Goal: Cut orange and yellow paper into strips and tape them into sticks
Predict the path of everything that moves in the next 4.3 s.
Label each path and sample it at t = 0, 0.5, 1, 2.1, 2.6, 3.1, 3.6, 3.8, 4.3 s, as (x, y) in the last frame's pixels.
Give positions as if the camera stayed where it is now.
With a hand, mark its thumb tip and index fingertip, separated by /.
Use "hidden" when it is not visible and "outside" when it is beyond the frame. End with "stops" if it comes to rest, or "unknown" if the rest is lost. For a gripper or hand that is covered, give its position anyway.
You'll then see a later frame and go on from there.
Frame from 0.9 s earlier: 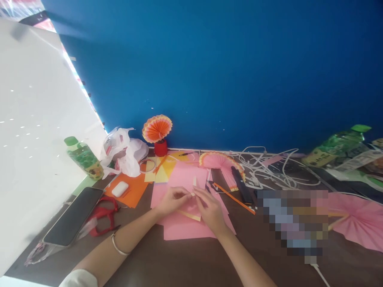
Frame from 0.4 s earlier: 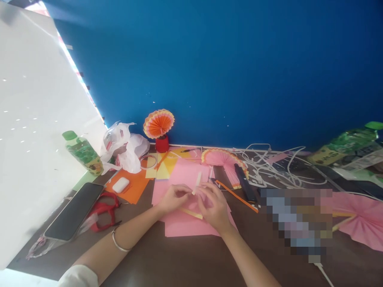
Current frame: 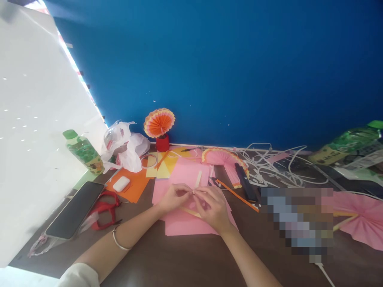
left hand: (193, 193)/(195, 196) (193, 196)/(196, 198) (192, 194)/(195, 195) (191, 195)/(188, 199) (192, 197)/(192, 199) (194, 197)/(196, 200) (192, 193)/(195, 196) stops
right hand: (197, 197)/(194, 194) (198, 195)/(194, 197) (200, 191)/(199, 195) (222, 182)/(222, 180) (205, 185)/(207, 184) (199, 190)/(202, 188) (198, 195)/(193, 193) (198, 196)/(193, 194) (200, 193)/(197, 193)

